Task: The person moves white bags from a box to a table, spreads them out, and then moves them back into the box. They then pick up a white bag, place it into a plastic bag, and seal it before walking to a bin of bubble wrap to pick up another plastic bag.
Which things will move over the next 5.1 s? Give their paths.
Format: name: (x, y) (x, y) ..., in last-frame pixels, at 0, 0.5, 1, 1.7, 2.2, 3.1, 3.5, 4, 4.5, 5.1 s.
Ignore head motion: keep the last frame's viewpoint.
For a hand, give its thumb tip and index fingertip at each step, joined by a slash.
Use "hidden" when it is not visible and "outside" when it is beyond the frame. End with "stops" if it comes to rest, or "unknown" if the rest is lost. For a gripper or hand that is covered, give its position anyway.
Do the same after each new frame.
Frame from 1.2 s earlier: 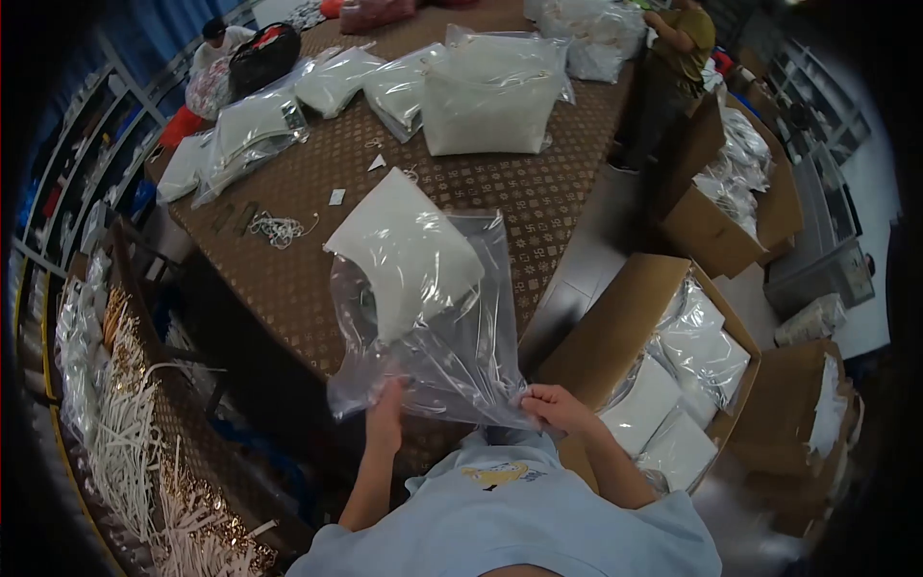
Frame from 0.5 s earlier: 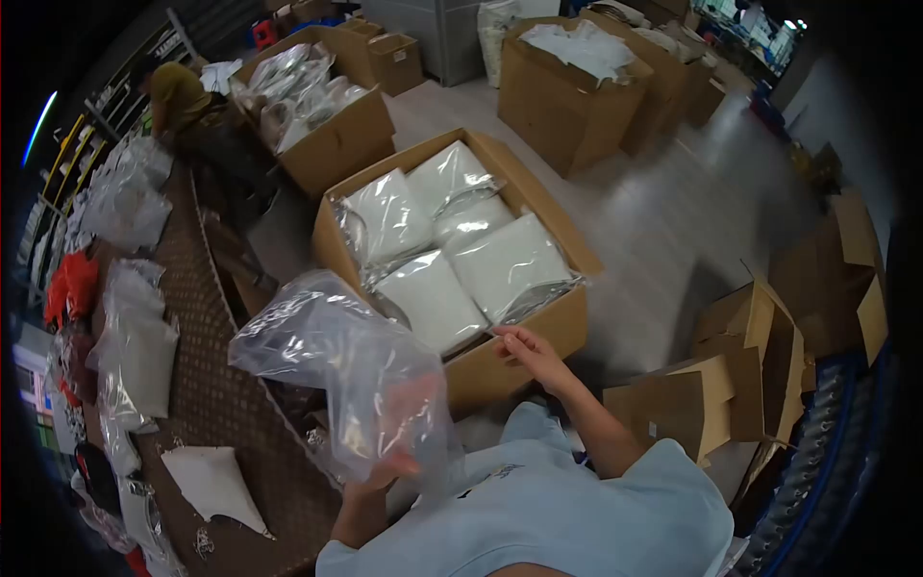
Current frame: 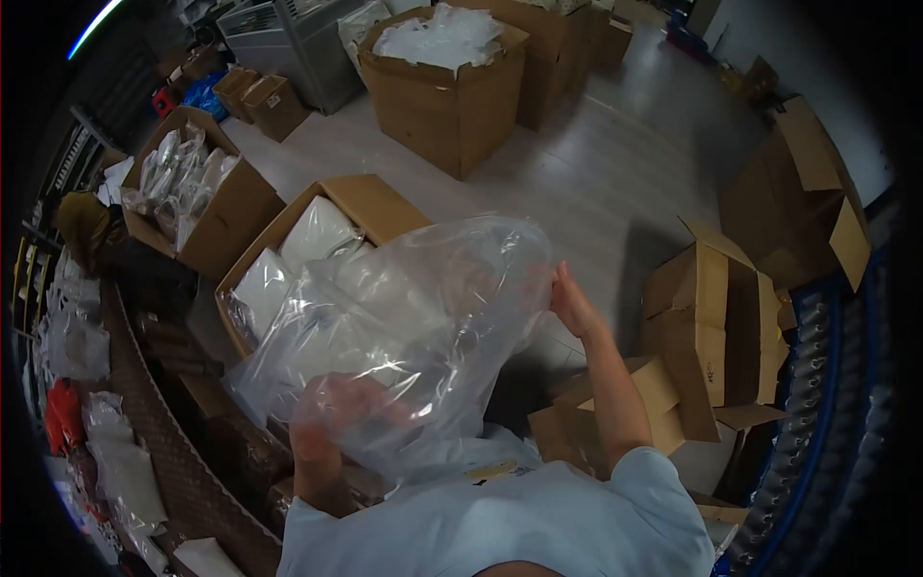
clear plastic bag: (404, 339) (515, 211) (506, 118) (410, 87) (339, 70) (279, 64) (273, 69) (277, 65) (287, 59) (316, 20)
crumpled clear plastic bag: hidden hidden hidden hidden hidden hidden hidden hidden (366, 20) (444, 6)
left hand: (292, 438)/(342, 408) (399, 209)/(410, 212) (502, 87)/(504, 82) (345, 118)/(348, 121) (315, 58)/(300, 52) (262, 58)/(262, 61) (260, 62)/(261, 63) (268, 58)/(266, 57) (273, 53)/(272, 54) (301, 8)/(307, 10)
right hand: (552, 266)/(528, 271) (608, 189)/(604, 186) (597, 113)/(593, 86) (412, 21)/(414, 22) (337, 36)/(338, 36) (336, 19)/(338, 21) (353, 20)/(357, 15) (358, 40)/(362, 38) outside outside

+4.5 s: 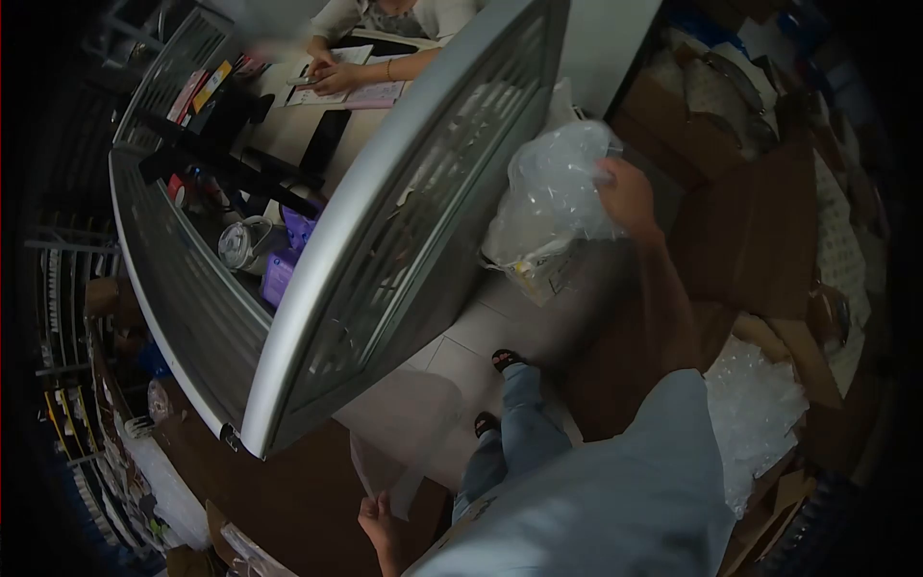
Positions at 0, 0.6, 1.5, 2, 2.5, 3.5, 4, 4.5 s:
clear plastic bag: (401, 440) (509, 470) (654, 461) (694, 505) (753, 513) (671, 496) stops
crumpled clear plastic bag: (555, 188) (777, 461) (724, 505) (725, 482) (725, 482) (725, 482) (754, 511) (772, 550)
left hand: (382, 496)/(385, 502) (469, 532)/(478, 494) (659, 450)/(661, 440) (721, 509)/(730, 498) (755, 532)/(752, 527) (642, 520)/(648, 515) (745, 528)/(755, 501) (755, 517)/(771, 482)
right hand: (605, 183)/(598, 167) (762, 522)/(773, 520) (733, 549)/(741, 544) (723, 529)/(738, 516) (777, 546)/(781, 542) (740, 513)/(750, 512) (763, 539)/(767, 536) unknown

